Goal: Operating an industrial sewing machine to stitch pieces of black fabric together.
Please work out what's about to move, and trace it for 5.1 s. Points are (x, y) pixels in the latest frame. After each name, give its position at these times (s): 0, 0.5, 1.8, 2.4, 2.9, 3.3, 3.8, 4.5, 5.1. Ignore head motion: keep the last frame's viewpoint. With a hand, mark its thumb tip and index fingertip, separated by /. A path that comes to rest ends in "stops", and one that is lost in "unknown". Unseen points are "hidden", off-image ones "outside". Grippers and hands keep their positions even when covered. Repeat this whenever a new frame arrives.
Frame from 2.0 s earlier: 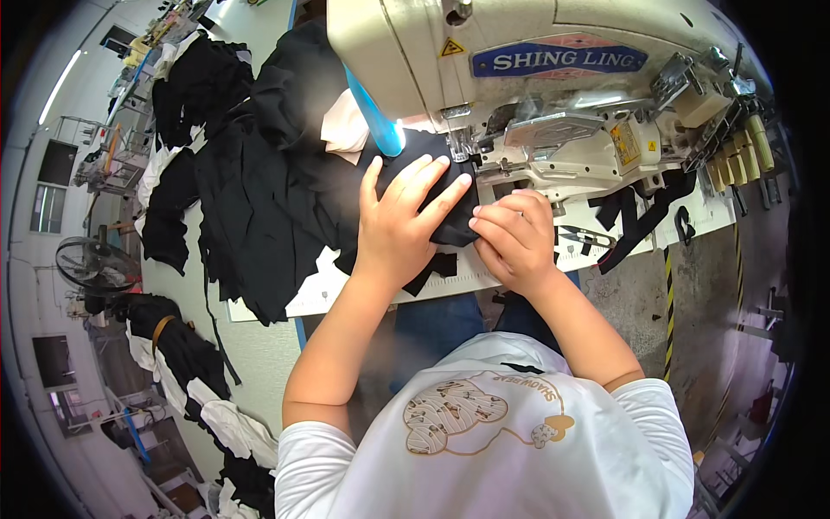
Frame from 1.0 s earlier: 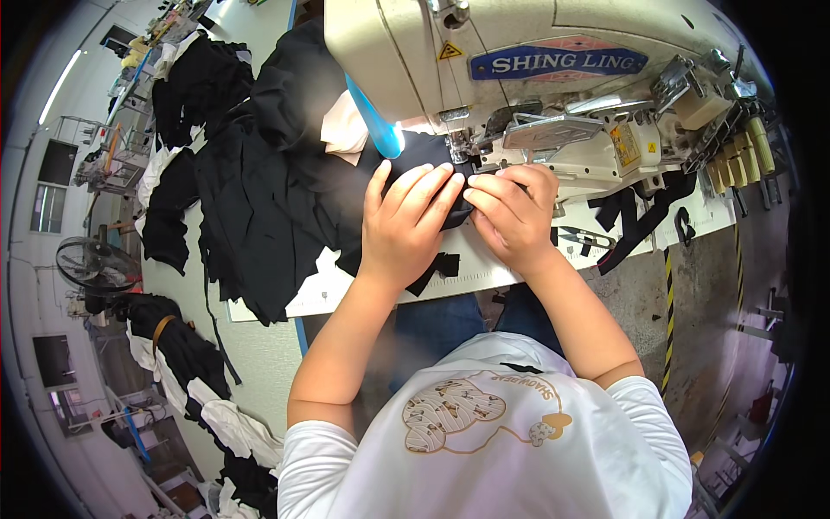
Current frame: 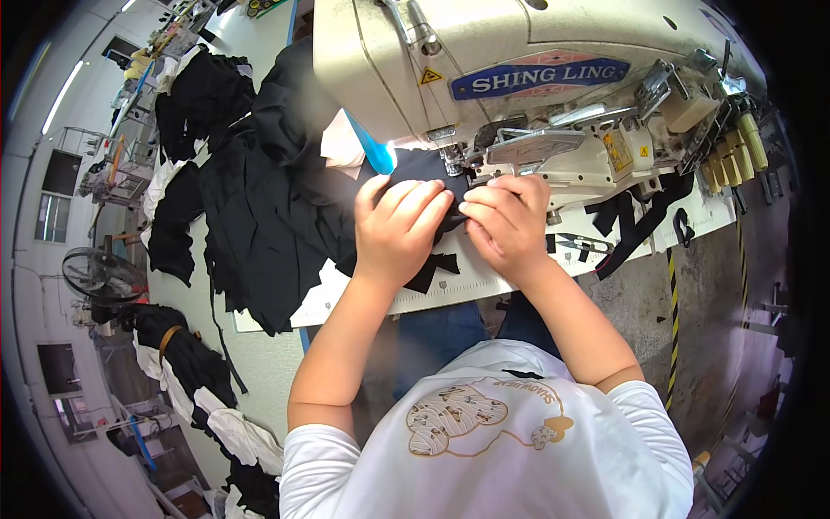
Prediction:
black garment with pale pink lining: (345, 179) (345, 180) (353, 194) (359, 207) (352, 204) (353, 202) (356, 198) (338, 191) (341, 191)
left hand: (435, 211)/(446, 197) (431, 211)/(445, 190) (421, 264)/(424, 244) (345, 267)/(349, 243) (374, 268)/(368, 246) (374, 276)/(375, 276) (396, 286)/(390, 279) (437, 190)/(454, 172) (437, 199)/(459, 178)
right hand: (471, 221)/(469, 209) (471, 209)/(468, 198) (463, 213)/(458, 203) (438, 225)/(419, 214) (421, 234)/(411, 233) (419, 236)/(422, 232) (432, 250)/(434, 239) (481, 187)/(473, 173) (495, 208)/(488, 197)

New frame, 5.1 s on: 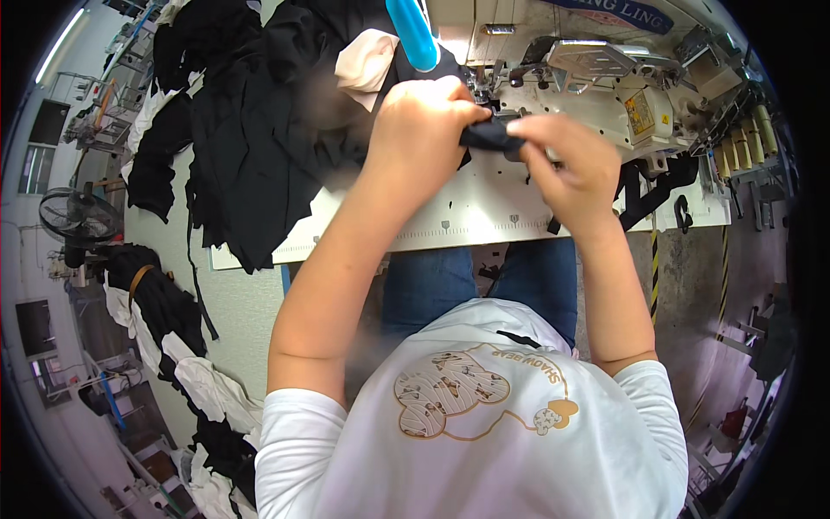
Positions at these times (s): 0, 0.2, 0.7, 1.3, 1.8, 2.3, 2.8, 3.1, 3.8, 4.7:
black garment with pale pink lining: (353, 106) (355, 107) (364, 104) (359, 104) (357, 104) (353, 99) (370, 110) (369, 113) (356, 107) (358, 106)
left hand: (452, 131)/(479, 112) (439, 145)/(461, 125) (449, 167)/(481, 136) (448, 164)/(480, 128) (445, 161)/(477, 132) (438, 152)/(467, 124) (393, 209)/(406, 174) (368, 189)/(371, 156) (402, 187)/(372, 144) (384, 189)/(381, 195)
right hand: (518, 143)/(515, 128) (481, 195)/(473, 179) (486, 201)/(487, 185) (485, 193)/(484, 172) (487, 174)/(484, 157) (486, 157)/(479, 139) (475, 156)/(470, 141) (459, 156)/(451, 147) (428, 178)/(432, 160) (430, 165)/(431, 161)

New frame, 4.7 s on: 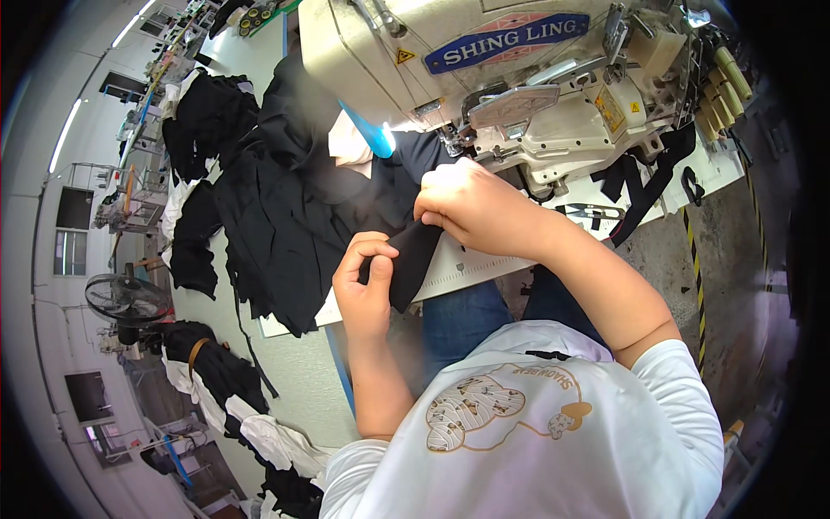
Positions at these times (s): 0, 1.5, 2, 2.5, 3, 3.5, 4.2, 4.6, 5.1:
left hand: (392, 252)/(392, 256) (445, 162)/(444, 150) (446, 187)/(462, 163) (452, 214)/(468, 180) (449, 208)/(465, 173) (451, 205)/(462, 180) (439, 195)/(447, 176) (439, 246)/(431, 229) (404, 229)/(412, 221)
right hand: (428, 221)/(428, 217) (485, 153)/(471, 144) (493, 211)/(484, 202) (499, 248)/(490, 236) (493, 232)/(483, 218) (487, 215)/(478, 202) (482, 192)/(467, 183) (470, 204)/(459, 195) (443, 216)/(437, 208)

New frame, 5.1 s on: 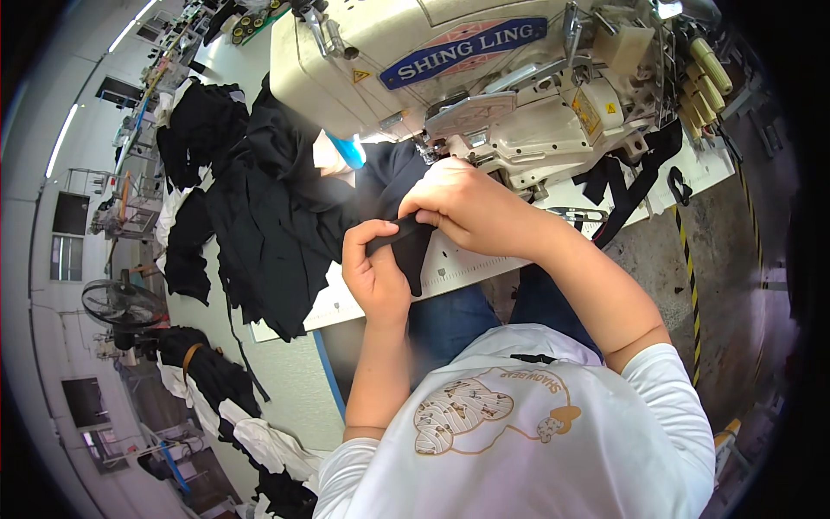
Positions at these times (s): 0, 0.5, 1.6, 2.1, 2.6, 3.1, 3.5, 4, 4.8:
black garment with pale pink lining: (342, 189) (341, 186) (344, 187) (330, 213) (339, 193) (341, 181) (339, 179) stops
left hand: (383, 236)/(389, 227) (390, 237)/(358, 207) (435, 199)/(439, 169) (408, 172)/(417, 153) (412, 206)/(427, 179) (429, 215)/(445, 183) stops
right hand: (420, 222)/(414, 215) (467, 246)/(457, 237) (464, 215)/(444, 205) (450, 164)/(433, 155) (474, 245)/(447, 240) (484, 251)/(463, 239) (480, 248)/(465, 235) (479, 235)/(464, 221) (476, 222)/(457, 208)

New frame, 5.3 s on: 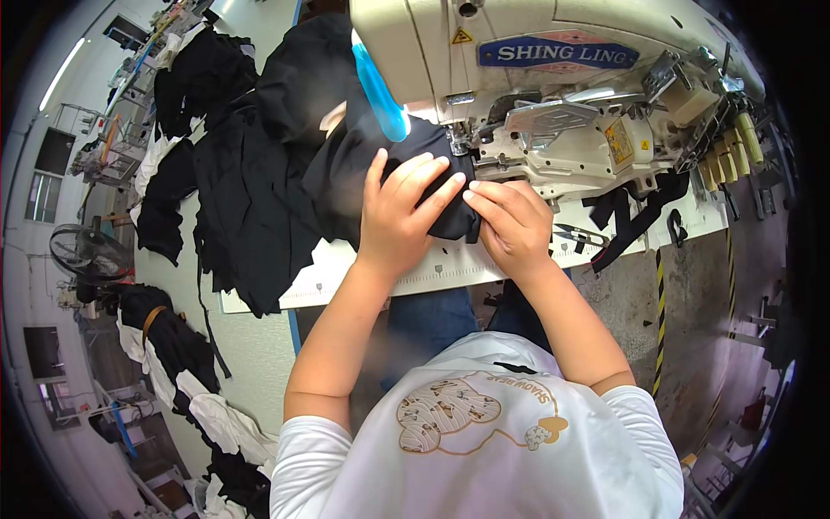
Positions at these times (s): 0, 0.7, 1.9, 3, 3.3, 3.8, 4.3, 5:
black garment with pale pink lining: (345, 145) (345, 147) (344, 146) (340, 137) (341, 137) (346, 131) (376, 141) (361, 140)
right hand: (481, 212)/(471, 194) (483, 222)/(471, 202) (485, 210)/(476, 198) (477, 187)/(466, 172) (478, 186)/(468, 167) (495, 228)/(483, 213) (489, 248)/(479, 238) (492, 248)/(479, 238)

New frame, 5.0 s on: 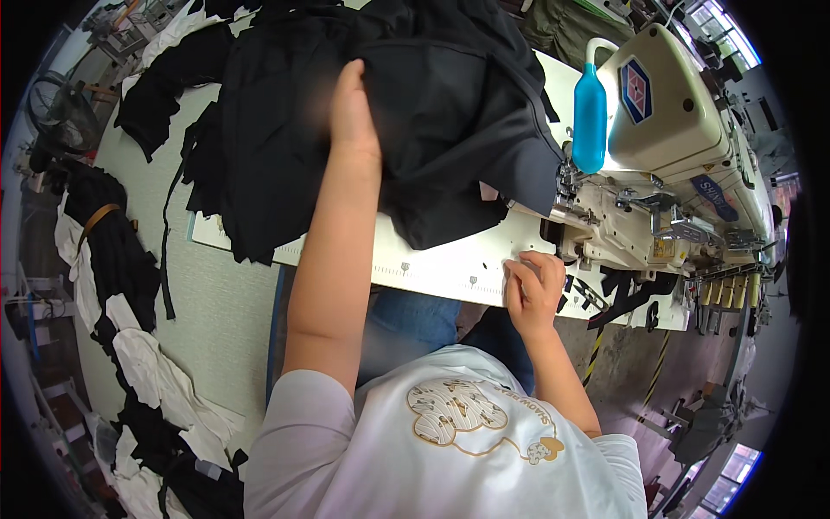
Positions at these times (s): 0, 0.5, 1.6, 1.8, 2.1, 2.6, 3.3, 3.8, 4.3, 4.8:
black garment with pale pink lining: (447, 119) (443, 110) (444, 94) (444, 94) (444, 94) (444, 94) (444, 94) (454, 83) (455, 95) (438, 93)
black cut fabric panel: (275, 145) (275, 145) (275, 145) (269, 128) (272, 137) (261, 156) (469, 389) (461, 306) (463, 291) (455, 299)
left hand: (357, 58)/(380, 56) (320, 13)/(353, 5) (243, 175)/(212, 175) (234, 213)/(220, 219) (231, 225)/(221, 232) (179, 221)/(181, 216) (567, 380)/(576, 363) outside (410, 15)/outside (334, 129)/(348, 93)
right hand: (515, 276)/(512, 264) (508, 278)/(508, 267) (486, 293)/(487, 282) (487, 292)/(486, 281) (489, 290)/(488, 282) (490, 280)/(491, 274) (474, 357)/(458, 310) (473, 334)/(468, 319) (471, 326)/(464, 314) (470, 326)/(468, 318)

